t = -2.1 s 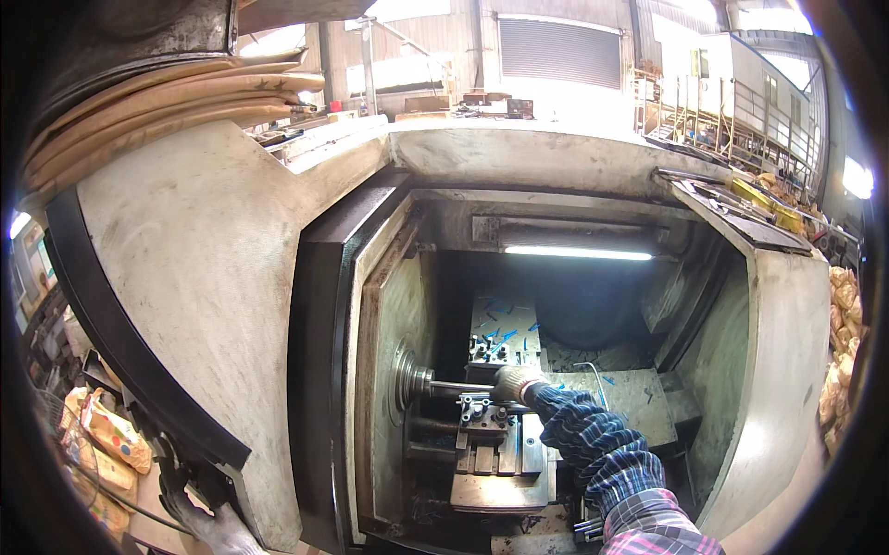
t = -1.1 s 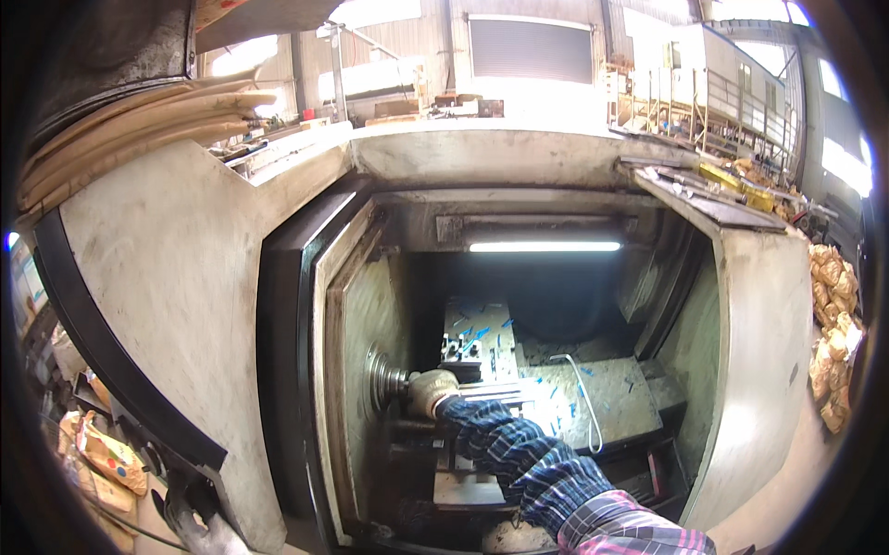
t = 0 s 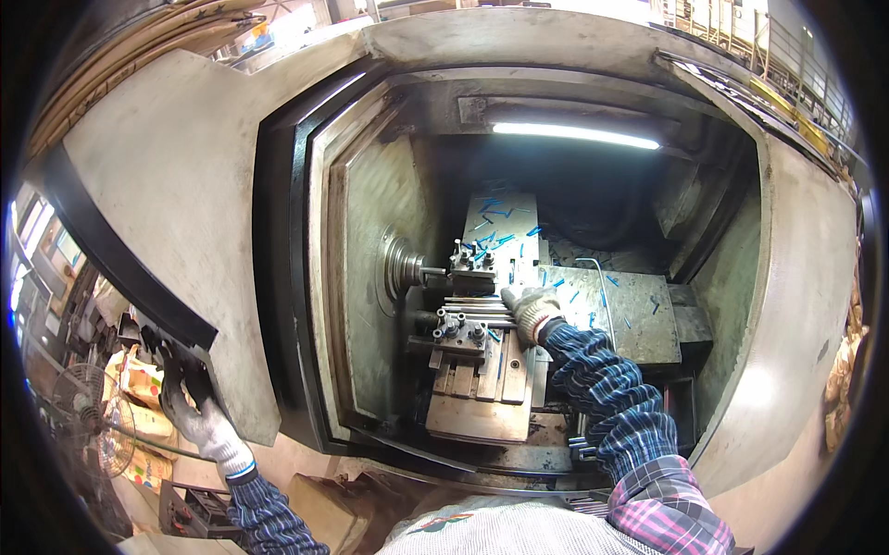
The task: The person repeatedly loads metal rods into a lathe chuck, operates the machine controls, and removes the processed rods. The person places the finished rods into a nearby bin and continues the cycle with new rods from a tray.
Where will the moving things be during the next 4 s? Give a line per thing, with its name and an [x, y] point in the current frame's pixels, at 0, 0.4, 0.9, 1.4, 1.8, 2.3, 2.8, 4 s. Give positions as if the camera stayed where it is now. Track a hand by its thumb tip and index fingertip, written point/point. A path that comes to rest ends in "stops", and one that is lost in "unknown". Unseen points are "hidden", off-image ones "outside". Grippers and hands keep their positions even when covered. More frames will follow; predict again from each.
bunch of steel rods: [482, 308] [488, 304] [532, 335] [566, 363] [518, 392] [526, 497] outside outside
left hand: [188, 381]/[172, 369] [204, 377]/[180, 358] [232, 386]/[189, 351] [222, 387]/[190, 363] [220, 395]/[195, 365] [228, 398]/[205, 374] [420, 542]/[420, 521] outside
right hand: [520, 334]/[509, 294] [528, 349]/[519, 299] [549, 358]/[555, 321] [562, 394]/[576, 367] [518, 439]/[549, 407] [509, 542]/[528, 525] outside outside

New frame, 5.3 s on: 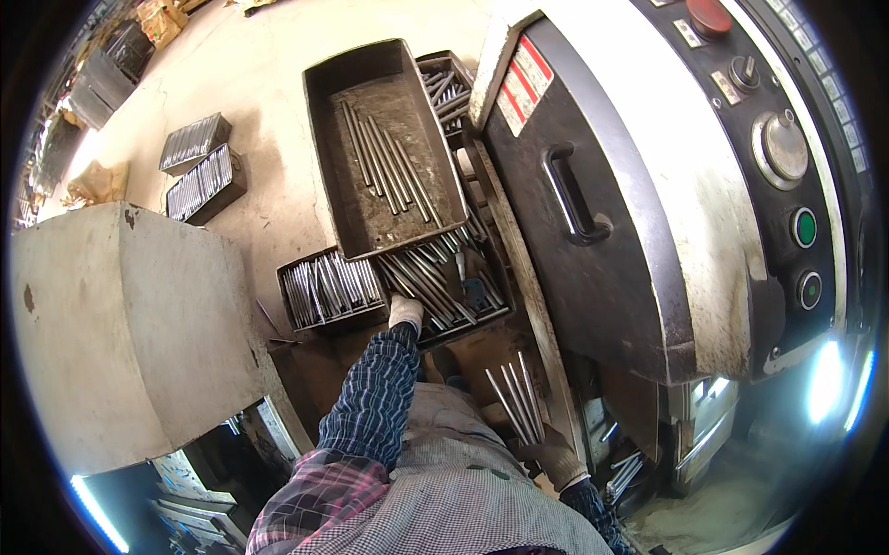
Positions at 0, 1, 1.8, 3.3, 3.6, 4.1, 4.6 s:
bunch of steel rods: [518, 402] [452, 350] [429, 333] hidden hidden hidden hidden
steel rod: hidden [391, 330] [349, 350] [715, 443] [690, 464] [651, 472] [687, 441]
steel rod: hidden hidden hidden [748, 267] [748, 267] [784, 327] [808, 393]
left hand: [411, 317]/[410, 314] [395, 338]/[385, 325] [354, 358]/[354, 349] [749, 430]/[759, 415] [766, 342]/[779, 313] [734, 274]/[730, 271] [795, 383]/[806, 379]
right hand: [521, 452]/[529, 437] [473, 397]/[481, 391] [433, 363]/[451, 319] [675, 459]/[677, 449] [665, 481]/[662, 472] [627, 487]/[625, 482] [667, 465]/[657, 459]

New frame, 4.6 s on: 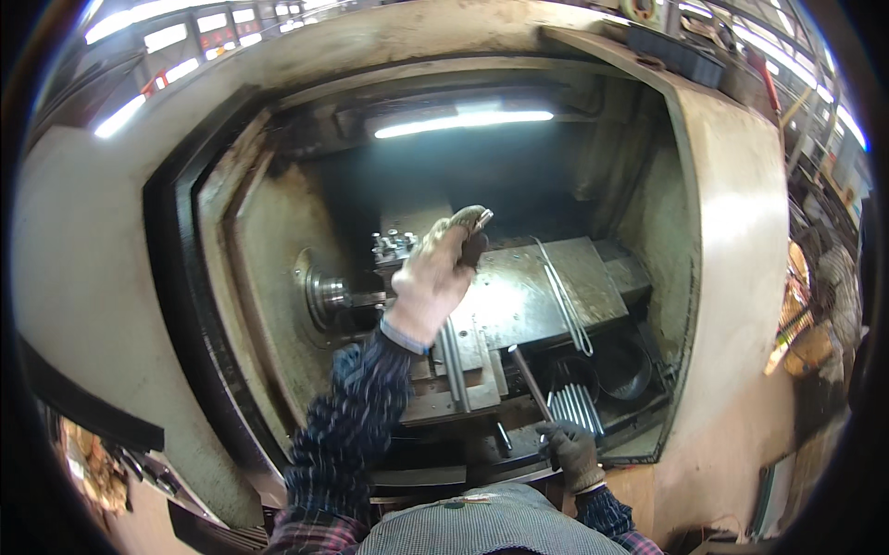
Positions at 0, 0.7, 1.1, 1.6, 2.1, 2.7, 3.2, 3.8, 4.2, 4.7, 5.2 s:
steel rod: [533, 390] [382, 286] [382, 289] [377, 292] [354, 287] [348, 283] hidden hidden hidden hidden hidden
steel rod: [481, 223] [154, 489] hidden hidden hidden [182, 474] [276, 547] outside outside hidden hidden
left hand: [463, 254]/[465, 224] [180, 526]/[165, 500] [165, 494]/[139, 475] [178, 511]/[145, 492] [191, 502]/[153, 479] [201, 502]/[177, 486] [289, 546]/[255, 529] outside outside unknown
right hand: [545, 428]/[539, 432] [406, 291]/[426, 279] [403, 293]/[412, 284] [401, 291]/[410, 278] [352, 325]/[360, 290] [346, 288]/[365, 274] [361, 335]/[346, 336] [320, 309]/[320, 277] outside/[249, 506] unknown

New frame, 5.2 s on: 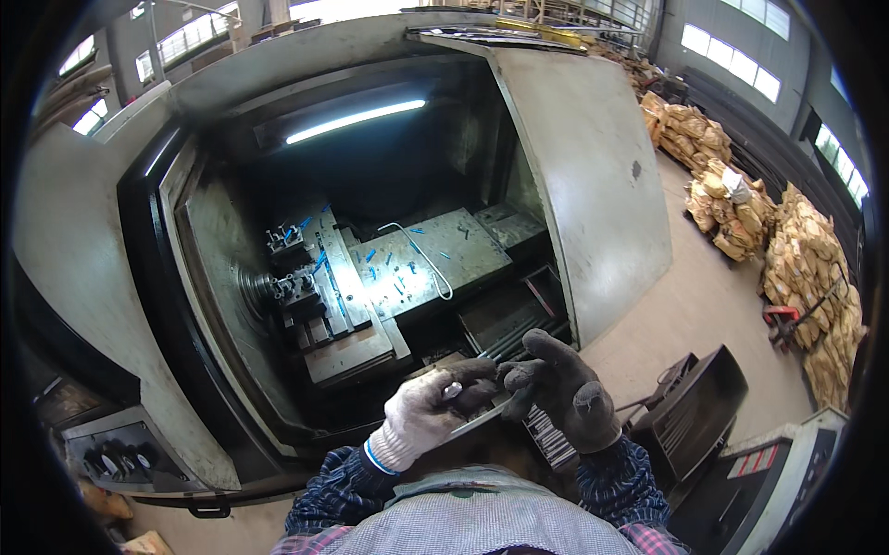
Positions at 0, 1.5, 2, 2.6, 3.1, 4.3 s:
steel rod: [451, 390] [370, 379] [370, 361] [427, 318] [493, 346] [314, 272]
left hand: [484, 393]/[486, 368] [377, 383]/[371, 367] [380, 360]/[380, 344] [341, 235]/[337, 230] [273, 287]/[268, 285] [150, 448]/[109, 435]
right hand: [599, 391]/[528, 336] [382, 360]/[375, 332] [400, 352]/[397, 315] [449, 360]/[445, 349] [503, 390]/[503, 383] [342, 281]/[352, 290]

